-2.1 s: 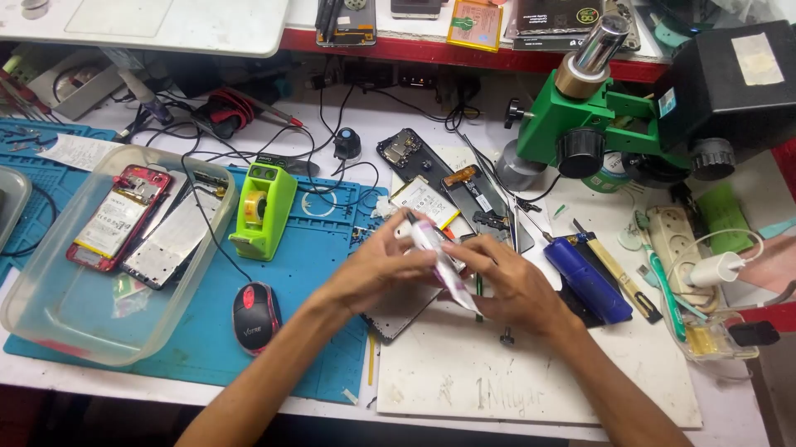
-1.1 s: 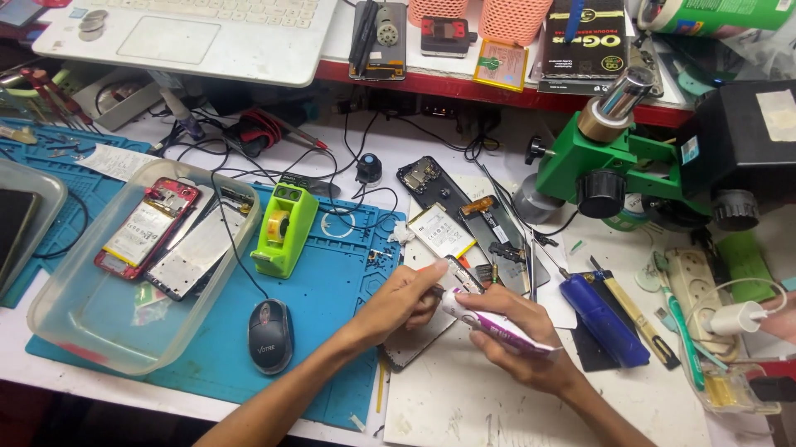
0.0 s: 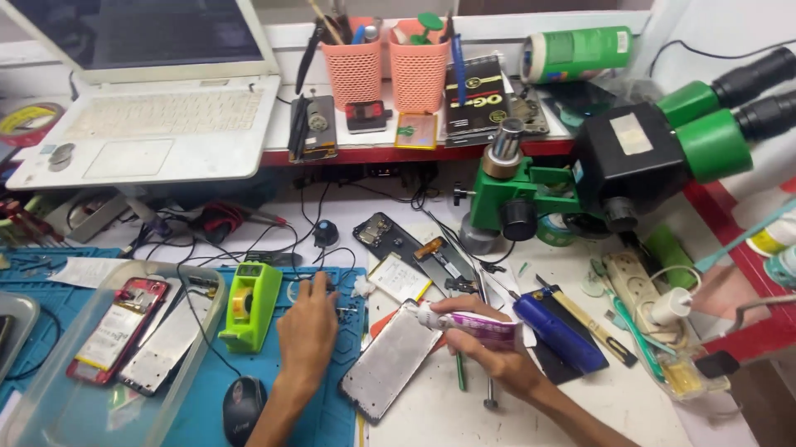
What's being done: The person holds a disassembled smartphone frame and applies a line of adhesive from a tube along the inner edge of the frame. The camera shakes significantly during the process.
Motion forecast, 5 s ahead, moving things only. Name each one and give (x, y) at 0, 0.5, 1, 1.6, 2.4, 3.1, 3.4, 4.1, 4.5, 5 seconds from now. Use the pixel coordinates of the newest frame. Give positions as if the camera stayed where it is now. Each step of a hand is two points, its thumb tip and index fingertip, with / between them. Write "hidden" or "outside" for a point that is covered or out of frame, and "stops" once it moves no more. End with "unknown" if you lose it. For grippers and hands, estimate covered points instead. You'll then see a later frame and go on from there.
purple and white adhesive tube: (473, 327) (487, 303) (487, 299) (464, 301) (438, 302) (439, 310) (440, 314) (439, 312) (466, 292) (459, 299)
grey smartphone frame with black rim: (392, 360) (392, 360) (393, 337) (382, 334) (371, 366) (382, 362) (386, 366) (389, 369) (363, 353) (363, 348)
left hand: (337, 294)/(328, 287) (341, 290)/(330, 279) (430, 353)/(388, 311) (409, 327)/(403, 330) (383, 320)/(425, 369) (401, 328)/(417, 336) (404, 333)/(419, 337) (403, 338)/(420, 334) (372, 307)/(425, 331) (370, 306)/(427, 328)
right hand: (450, 335)/(435, 313) (461, 302)/(454, 276) (467, 300)/(465, 277) (433, 320)/(437, 286) (409, 315)/(409, 288) (413, 318)/(413, 290) (414, 322)/(413, 290) (413, 323)/(418, 291) (432, 297)/(445, 275) (427, 310)/(437, 284)

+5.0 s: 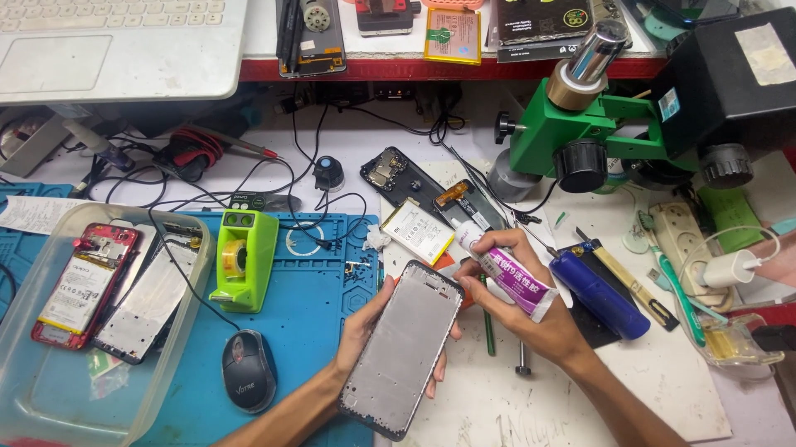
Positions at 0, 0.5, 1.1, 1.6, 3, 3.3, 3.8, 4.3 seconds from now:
purple and white adhesive tube: (506, 271) (495, 280) (468, 293) (473, 292) (493, 280) (482, 270) (372, 264) (248, 268)
grey smartphone frame with black rim: (402, 349) (409, 349) (429, 364) (428, 364) (408, 342) (395, 336) (262, 344) (141, 366)
left hand: (393, 275)/(461, 300) (399, 280)/(459, 303) (422, 303)/(449, 295) (424, 304)/(450, 295) (417, 308)/(436, 281) (407, 305)/(425, 269) (252, 270)/(316, 299) (110, 305)/(191, 311)
right hand: (465, 283)/(477, 252) (461, 295)/(466, 261) (459, 302)/(448, 280) (458, 302)/(454, 283) (456, 285)/(474, 261) (442, 279)/(462, 249) (333, 277)/(352, 243) (217, 291)/(220, 250)

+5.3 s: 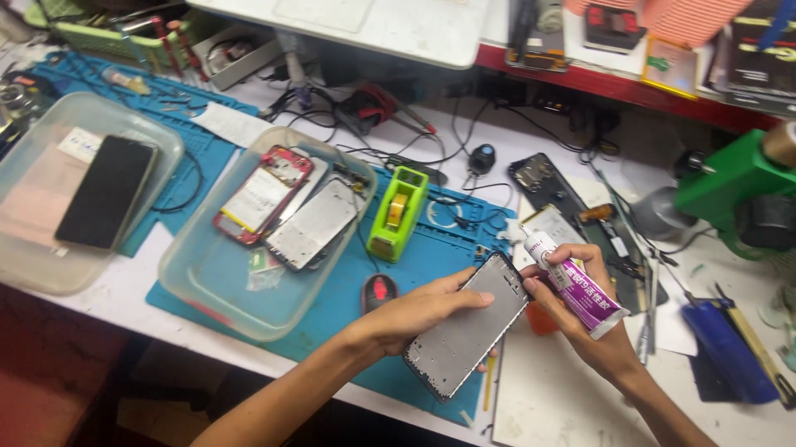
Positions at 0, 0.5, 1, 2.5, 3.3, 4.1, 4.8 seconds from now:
purple and white adhesive tube: (576, 287) (652, 309) (658, 315) (653, 320) (656, 347) (646, 340) (626, 347)
grey smartphone frame with black rim: (468, 325) (556, 335) (558, 341) (545, 341) (540, 343) (548, 352) (546, 355)
left hand: (493, 297)/(511, 285) (573, 274)/(598, 329) (563, 283)/(600, 315) (535, 286)/(581, 305) (537, 291)/(582, 319) (546, 298)/(587, 325) (546, 300)/(586, 334)
right hand: (533, 286)/(554, 263) (612, 305)/(630, 286) (619, 307)/(635, 289) (632, 317)/(632, 287) (644, 339)/(636, 315) (643, 338)/(625, 312) (627, 344)/(617, 317)

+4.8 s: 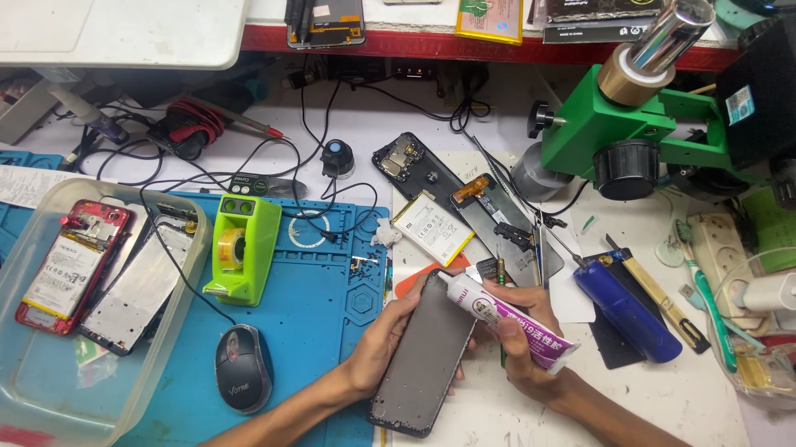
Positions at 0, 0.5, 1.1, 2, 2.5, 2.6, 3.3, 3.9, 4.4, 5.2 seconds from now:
left hand: (415, 293)/(471, 315) (415, 290)/(461, 275) (415, 293)/(471, 319) (415, 291)/(461, 273) (410, 292)/(469, 300) (410, 290)/(469, 309) (417, 290)/(471, 315) (416, 290)/(469, 305) stops

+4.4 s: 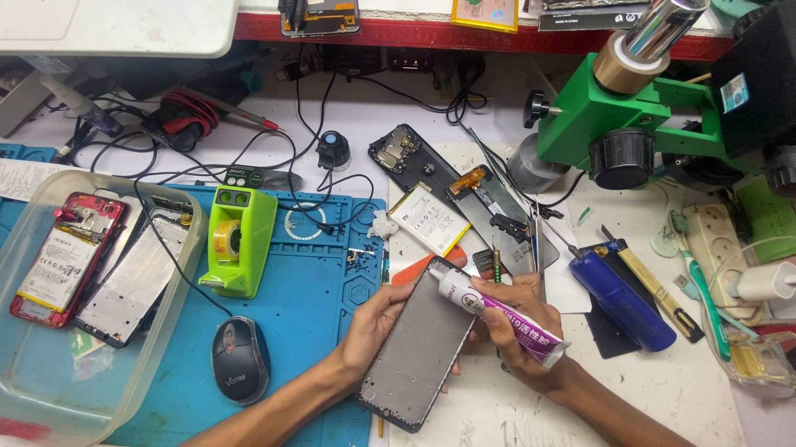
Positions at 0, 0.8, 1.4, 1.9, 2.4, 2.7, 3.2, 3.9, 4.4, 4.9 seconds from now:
right hand: (489, 315)/(485, 283) (489, 316)/(483, 285) (486, 318)/(481, 286) (487, 315)/(482, 283) (489, 315)/(483, 284) (485, 317)/(480, 286) (487, 317)/(482, 284) (485, 319)/(479, 288) (482, 322)/(476, 296) (481, 327)/(473, 300)

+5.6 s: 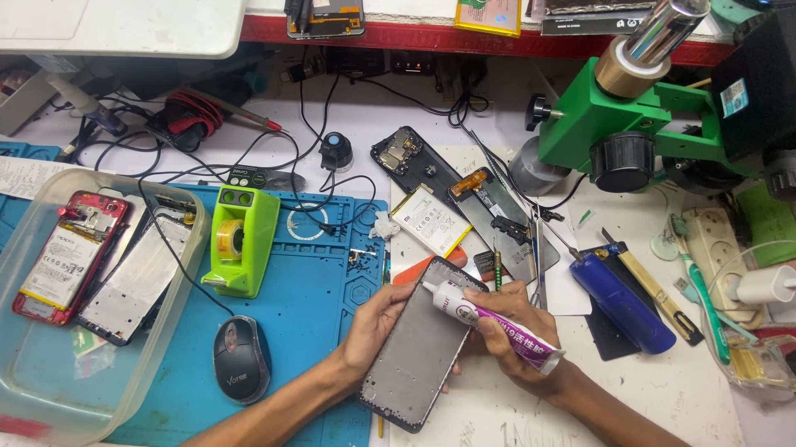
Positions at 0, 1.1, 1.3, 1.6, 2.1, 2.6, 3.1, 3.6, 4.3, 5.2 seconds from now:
purple and white adhesive tube: (495, 324) (492, 332) (511, 315) (520, 295) (497, 307) (492, 308) (491, 308) (491, 309) (489, 312) (485, 317)
grey smartphone frame with black rim: (419, 344) (422, 343) (419, 333) (427, 315) stops
right hand: (483, 324)/(476, 298) (476, 333)/(471, 304) (500, 323)/(491, 292) (517, 296)/(498, 268) (494, 316)/(493, 281) (489, 316)/(484, 290) (489, 317)/(483, 288) (489, 317)/(482, 289) (487, 320)/(479, 290) (483, 327)/(475, 301)

